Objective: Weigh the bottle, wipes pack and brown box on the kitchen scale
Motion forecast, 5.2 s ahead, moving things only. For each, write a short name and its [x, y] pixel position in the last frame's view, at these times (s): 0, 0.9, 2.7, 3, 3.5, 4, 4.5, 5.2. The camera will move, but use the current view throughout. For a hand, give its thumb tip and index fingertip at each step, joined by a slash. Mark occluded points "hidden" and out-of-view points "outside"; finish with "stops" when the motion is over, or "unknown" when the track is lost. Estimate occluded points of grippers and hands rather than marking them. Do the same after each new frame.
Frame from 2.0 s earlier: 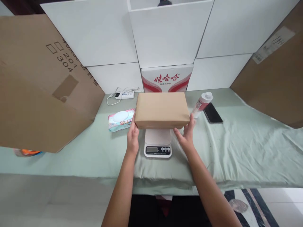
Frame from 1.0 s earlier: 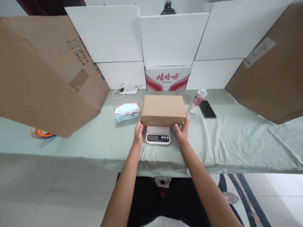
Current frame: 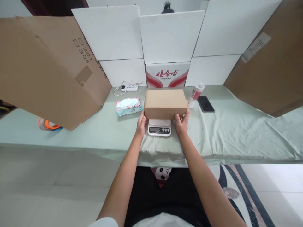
brown cardboard box: [166, 104] [166, 104] [164, 92] stops
white bottle with red label: [196, 95] [196, 95] [197, 95] [186, 98] [163, 104] stops
left hand: [144, 115]/[145, 108] [144, 115]/[146, 108] [146, 97]/[147, 93] [145, 96]/[150, 92] stops
right hand: [176, 115]/[185, 104] [176, 113]/[187, 102] [188, 99]/[195, 98] unknown

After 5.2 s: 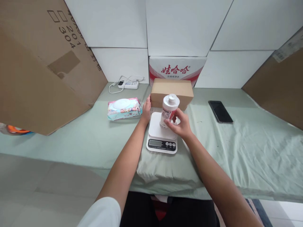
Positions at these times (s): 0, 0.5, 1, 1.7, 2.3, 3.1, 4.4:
white bottle with red label: [169, 110] [210, 98] stops
pink and blue wipes pack: [125, 109] [125, 109] [125, 109] [127, 107] [130, 105] [170, 115] [162, 118]
left hand: [148, 97]/[153, 92] [146, 95]/[153, 92] [156, 104]/[154, 90] [108, 103]/[112, 106] [111, 97]/[116, 99] [156, 114]/[158, 99] [139, 111]/[146, 103]
right hand: [165, 120]/[169, 115] [200, 102]/[211, 98] [203, 101]/[216, 100] [153, 104]/[153, 101] [130, 103]/[136, 102] [192, 118]/[188, 106] [184, 116]/[181, 108]

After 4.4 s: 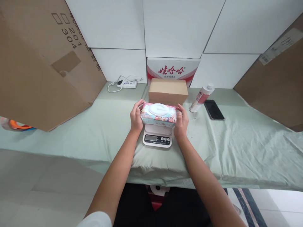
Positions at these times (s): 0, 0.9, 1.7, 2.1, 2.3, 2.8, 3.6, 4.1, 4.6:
brown cardboard box: [168, 92] [168, 92] [168, 92] [168, 92] [168, 92] [168, 92] [170, 84] [165, 109] [169, 108]
pink and blue wipes pack: [159, 115] [158, 115] [159, 114] [147, 103] [131, 97] [128, 103] stops
left hand: [137, 107]/[143, 100] [127, 105]/[135, 101] [148, 111]/[149, 101] [132, 98]/[134, 91] [116, 92]/[118, 86] [113, 94]/[108, 87] [144, 99]/[143, 85] [136, 127]/[133, 112] [140, 127]/[139, 114]
right hand: [178, 112]/[176, 105] [182, 108]/[179, 109] [165, 125]/[171, 105] [151, 113]/[154, 94] [134, 105]/[137, 88] [156, 96]/[159, 89] [180, 105]/[196, 89] [178, 128]/[193, 112] [181, 127]/[194, 114]

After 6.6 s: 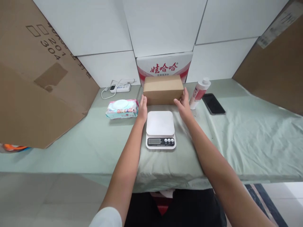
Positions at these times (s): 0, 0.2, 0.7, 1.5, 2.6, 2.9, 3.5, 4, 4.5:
white bottle with red label: [199, 93] [199, 93] [203, 85] [161, 107] [200, 94] stops
pink and blue wipes pack: [122, 108] [122, 108] [122, 108] [122, 108] [122, 108] [122, 109] [122, 109] [126, 101] [158, 118]
left hand: [144, 95]/[144, 92] [126, 93]/[123, 82] [84, 114]/[86, 112] [86, 113]/[91, 108] [88, 109]/[97, 104] [104, 104]/[108, 103] [108, 103]/[111, 102] [108, 102]/[113, 94] [142, 121]/[143, 105]
right hand: [174, 100]/[182, 87] [194, 96]/[210, 85] [185, 97]/[192, 95] [155, 120]/[160, 116] [189, 99]/[197, 98] [193, 97]/[209, 86] [130, 119]/[128, 97] [129, 109]/[135, 88] [164, 128]/[172, 107]

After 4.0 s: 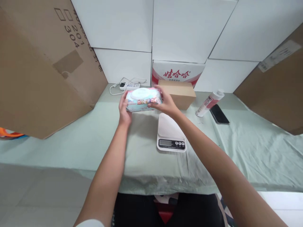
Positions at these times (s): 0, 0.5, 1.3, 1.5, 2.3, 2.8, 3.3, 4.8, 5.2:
pink and blue wipes pack: [143, 99] [173, 119] stops
left hand: [126, 98]/[130, 91] [160, 121]/[161, 105] [157, 119]/[159, 105] [145, 110]/[150, 100] [135, 103]/[141, 98] [136, 103]/[141, 98] [152, 113]/[154, 102] [161, 124]/[161, 105] [163, 128]/[161, 105]
right hand: [147, 108]/[153, 88] [180, 130]/[187, 110] [193, 126]/[192, 109] [210, 116]/[201, 111] unknown

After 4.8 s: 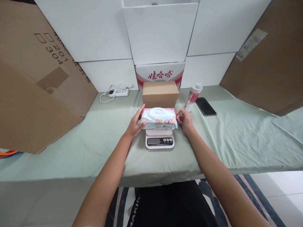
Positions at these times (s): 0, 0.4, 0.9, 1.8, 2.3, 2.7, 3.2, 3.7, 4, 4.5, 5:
brown cardboard box: [160, 94] [160, 94] [160, 94] [160, 94] [160, 94] [162, 91] [167, 112] [167, 114] [167, 114] [171, 113] [171, 112]
pink and blue wipes pack: [159, 118] [158, 118] [158, 118] [128, 110] [133, 109] [128, 111] stops
left hand: [145, 123]/[145, 105] [147, 126]/[146, 105] [151, 128]/[145, 105] [127, 115]/[115, 101] [133, 108]/[127, 97] [147, 85]/[147, 85] [140, 130]/[136, 116] [142, 130]/[133, 119] [143, 130]/[136, 120] [146, 131]/[143, 119] [146, 132]/[145, 121]
right hand: [180, 107]/[177, 115] [175, 109]/[176, 117] [167, 126]/[170, 106] [130, 102]/[133, 95] [173, 100]/[176, 96] [170, 101]/[177, 91] [182, 126]/[196, 108] [185, 126]/[193, 112] [187, 125]/[193, 111] [191, 124]/[197, 110] [189, 123]/[197, 110]

